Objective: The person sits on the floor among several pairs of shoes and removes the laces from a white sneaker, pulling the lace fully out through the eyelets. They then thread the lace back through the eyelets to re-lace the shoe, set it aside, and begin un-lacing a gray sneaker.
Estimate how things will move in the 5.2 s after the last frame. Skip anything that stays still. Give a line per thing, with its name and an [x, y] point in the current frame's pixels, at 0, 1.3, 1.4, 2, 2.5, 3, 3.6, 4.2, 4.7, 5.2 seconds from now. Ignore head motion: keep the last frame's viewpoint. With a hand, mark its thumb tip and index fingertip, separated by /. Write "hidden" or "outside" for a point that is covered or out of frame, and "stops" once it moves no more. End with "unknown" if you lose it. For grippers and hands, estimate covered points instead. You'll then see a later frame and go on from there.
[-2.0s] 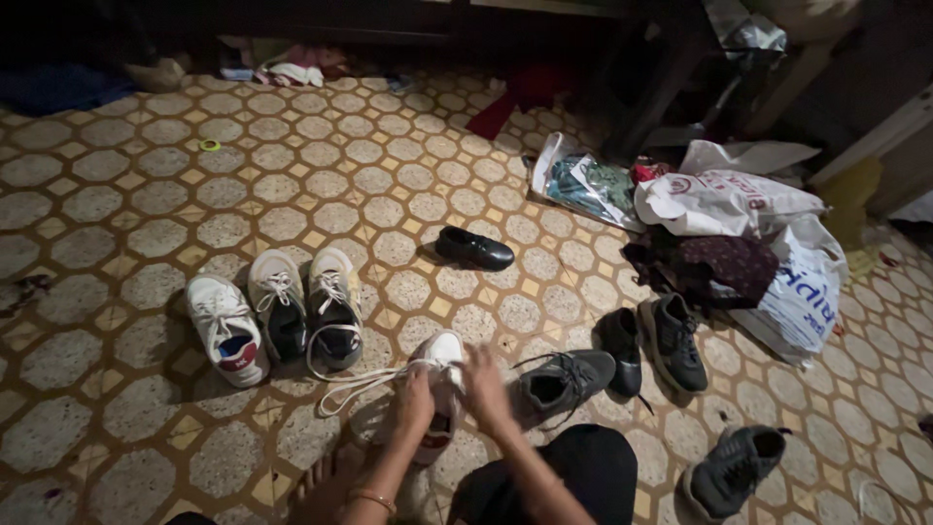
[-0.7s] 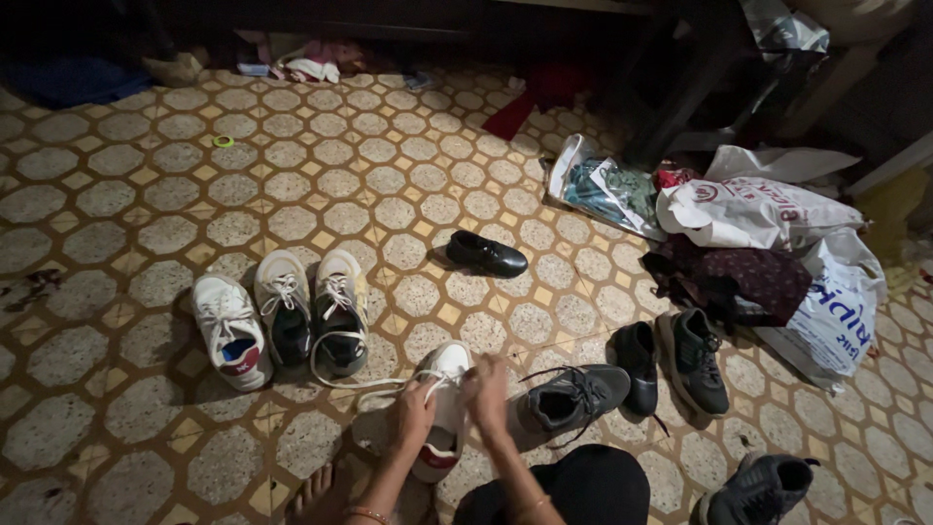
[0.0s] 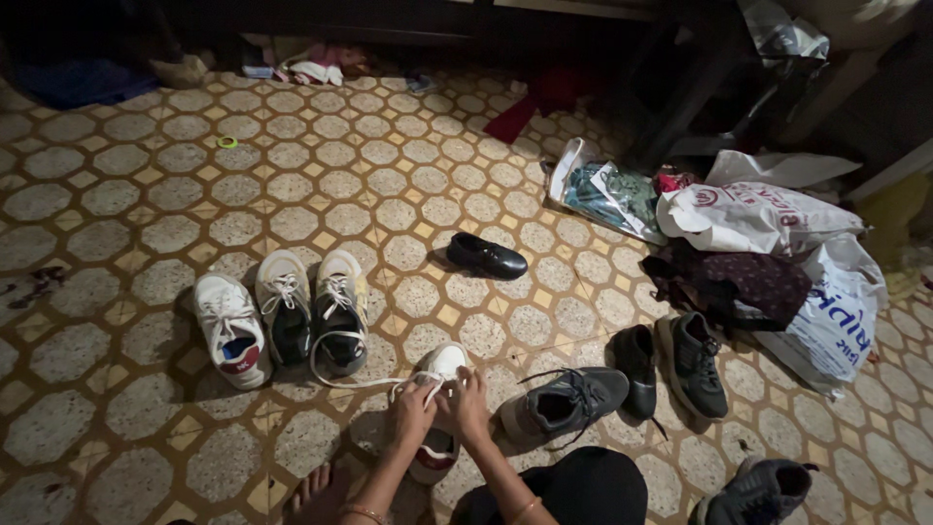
white shoelace: [426, 379] [448, 382] [455, 384] [471, 387] [454, 382] [460, 384] [455, 385] [422, 376] [398, 382] [375, 362]
left hand: [438, 391]/[442, 372] [435, 393]/[431, 378] [433, 399]/[427, 377] [453, 377]/[456, 371] [440, 360]/[432, 347] [439, 358]/[432, 355] [448, 374]/[447, 372] [405, 351]/[385, 332] [458, 372]/[452, 369] [376, 328]/[357, 321]
right hand: [436, 393]/[445, 381] [490, 368]/[475, 365] [511, 362]/[507, 358] [447, 400]/[465, 397] [457, 391]/[460, 386] [457, 390]/[461, 386] [455, 392]/[461, 387] [459, 389]/[463, 382] [460, 390]/[466, 391] [457, 393]/[464, 393]

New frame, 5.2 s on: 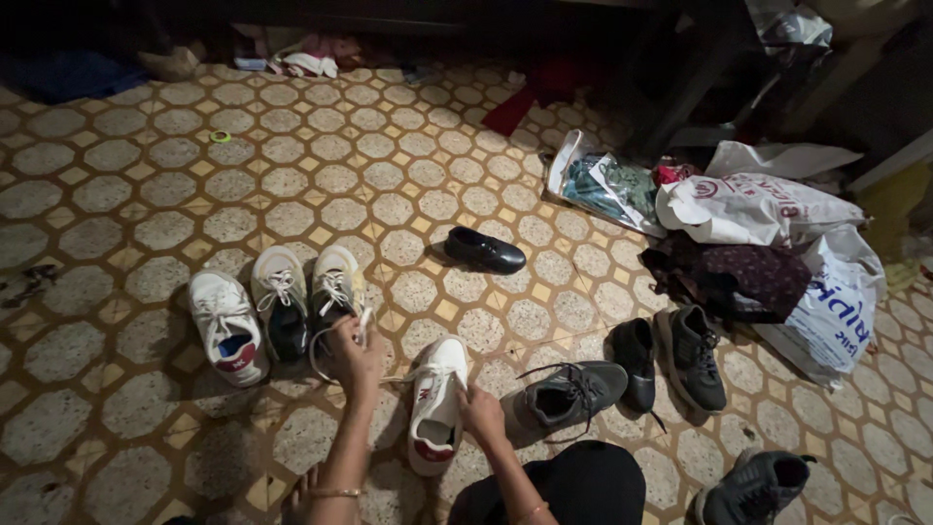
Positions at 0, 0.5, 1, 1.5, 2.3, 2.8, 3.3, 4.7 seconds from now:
white shoelace: [373, 357] [387, 379] [388, 381] [413, 370] [448, 373] [398, 377] [450, 371] [443, 373]
left hand: [374, 324]/[355, 316] [434, 382]/[431, 380] [433, 384]/[431, 375] [438, 393]/[426, 365] [432, 396]/[429, 362] [435, 381]/[435, 360] [429, 393]/[418, 355] [434, 382]/[423, 359]
right hand: [456, 387]/[463, 388] [454, 388]/[451, 361] [440, 382]/[443, 371] [466, 364]/[476, 350] [512, 355]/[522, 352] [447, 384]/[458, 355] [524, 354]/[523, 339] [466, 362]/[481, 350]

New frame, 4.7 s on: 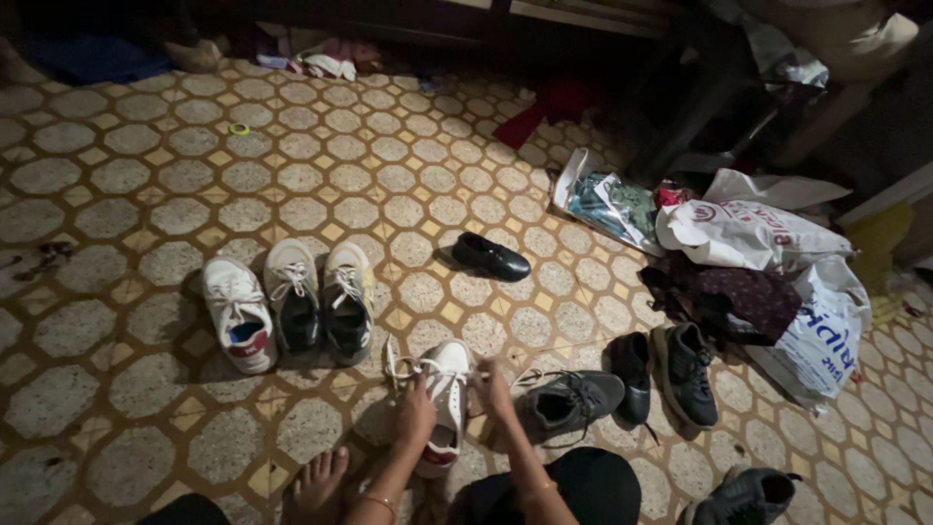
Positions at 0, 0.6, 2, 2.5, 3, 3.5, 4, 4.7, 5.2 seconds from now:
white shoelace: [442, 375] [477, 371] [542, 360] [514, 372] [489, 380] [482, 395] [501, 434] [469, 442] [459, 460]
left hand: [432, 383]/[423, 360] [420, 378]/[422, 354] [417, 381]/[412, 353] [456, 361]/[453, 356] [482, 351]/[491, 342] [408, 301]/[422, 292] [443, 323]/[440, 315] [483, 387]/[488, 394] [429, 392]/[428, 370]
right hand: [465, 365]/[480, 355] [566, 342]/[557, 348] [589, 334]/[588, 347] [523, 348]/[518, 356] [494, 369]/[486, 374] [528, 381]/[521, 378] [525, 378]/[543, 371] [540, 322]/[527, 322] [447, 373]/[447, 370]

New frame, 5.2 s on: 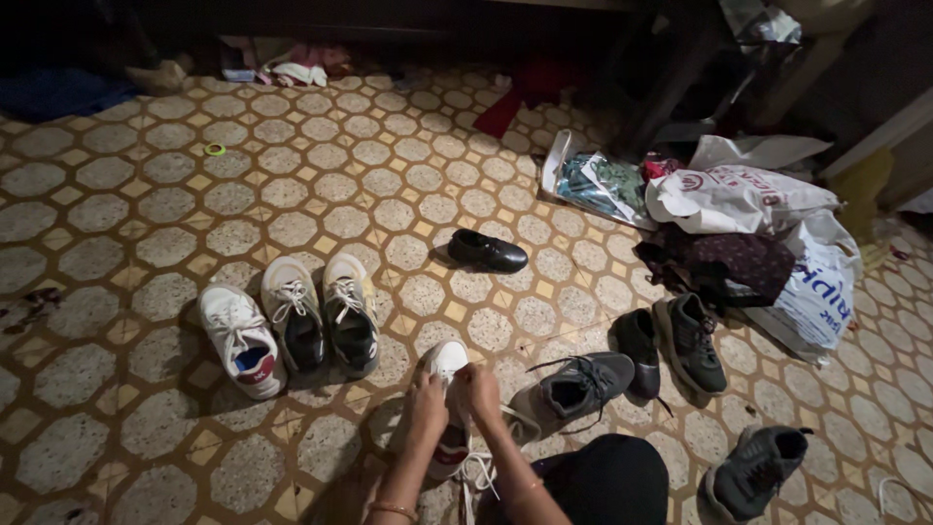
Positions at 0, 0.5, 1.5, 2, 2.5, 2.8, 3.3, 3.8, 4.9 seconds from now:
white shoelace: [480, 455] [490, 442] [482, 437] [487, 435] [428, 345] [426, 372] [412, 378] [476, 332] [391, 388]
left hand: [441, 392]/[438, 370] [442, 388]/[444, 371] [449, 364]/[446, 360] [449, 361]/[447, 359] [348, 198]/[351, 201] [301, 255]/[258, 225] [465, 351]/[458, 333] [420, 317]/[424, 315] [469, 356]/[472, 354]
right hand: [457, 371]/[457, 368] [445, 372]/[451, 368] [441, 366]/[450, 357] [446, 364]/[450, 356] [435, 368]/[446, 353] [441, 372]/[445, 353] [465, 348]/[465, 345] [557, 326]/[553, 327] [474, 345]/[477, 341]

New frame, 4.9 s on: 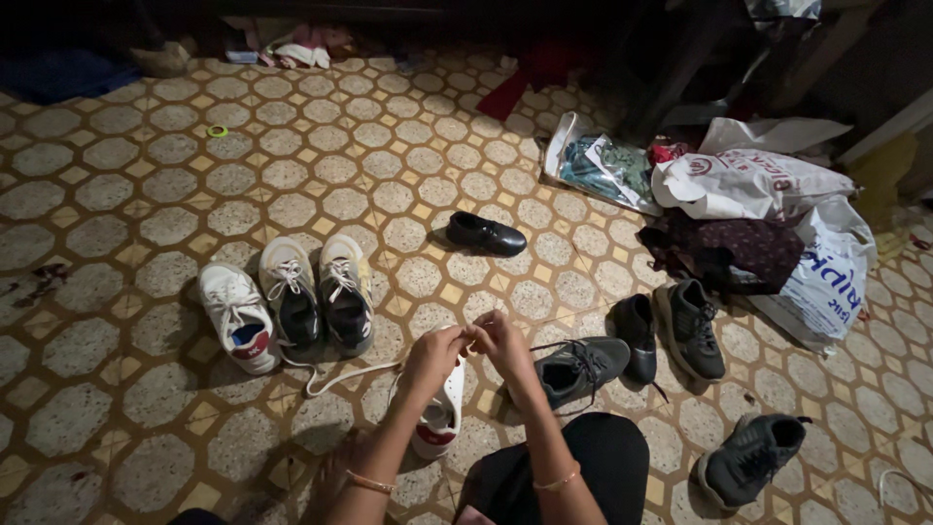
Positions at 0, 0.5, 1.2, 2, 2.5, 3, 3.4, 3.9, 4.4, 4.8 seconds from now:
white shoelace: [386, 367] [374, 370] [382, 369] [388, 367] [437, 355] [457, 358] [439, 363] [441, 358] [440, 320] [500, 249]
left hand: [464, 338]/[468, 336] [445, 337]/[440, 336] [452, 349]/[450, 352] [438, 338]/[439, 332] [426, 352]/[419, 351] [421, 344]/[416, 342] [427, 335]/[419, 340] [400, 332]/[404, 339] [443, 223]/[448, 236] [530, 168]/[547, 154]
right hand: [470, 327]/[473, 324] [447, 379]/[457, 354] [457, 368]/[457, 361] [452, 350]/[453, 344] [532, 315]/[532, 316] [675, 304]/[676, 294] [448, 351]/[460, 352] [482, 347]/[492, 348] [543, 249]/[549, 229] [570, 167]/[569, 157]

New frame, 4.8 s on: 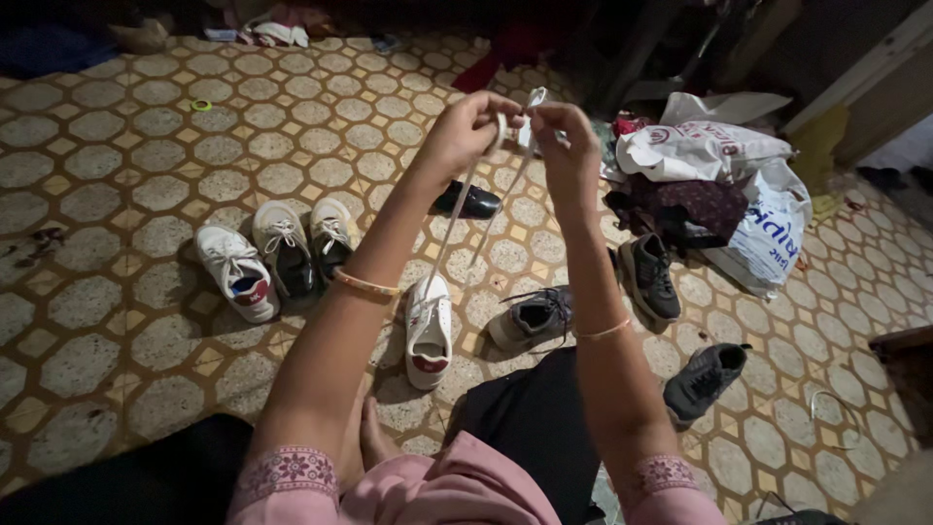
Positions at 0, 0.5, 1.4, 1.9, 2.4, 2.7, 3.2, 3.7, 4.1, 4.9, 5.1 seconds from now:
white shoelace: [478, 197] [507, 185] [508, 166] [452, 297] [433, 315] [431, 319] [428, 320] [427, 315] [435, 312] [423, 314] [423, 312]
left hand: [502, 122]/[518, 109] [550, 80]/[557, 78] [443, 299]/[437, 306] [419, 226]/[389, 201] [432, 330]/[425, 314] [428, 334]/[424, 317] [430, 332]/[425, 312] [436, 322]/[427, 309] [409, 287]/[404, 285] [433, 312]/[417, 312] [437, 305]/[422, 313]
right hand: [537, 118]/[536, 110] [584, 75]/[582, 61] [586, 38]/[579, 33] [502, 215]/[502, 211] [436, 317]/[438, 314] [435, 321]/[439, 320] [437, 323]/[437, 318] [430, 317]/[430, 313] [440, 343]/[451, 309] [450, 331]/[458, 313] [449, 332]/[457, 315]

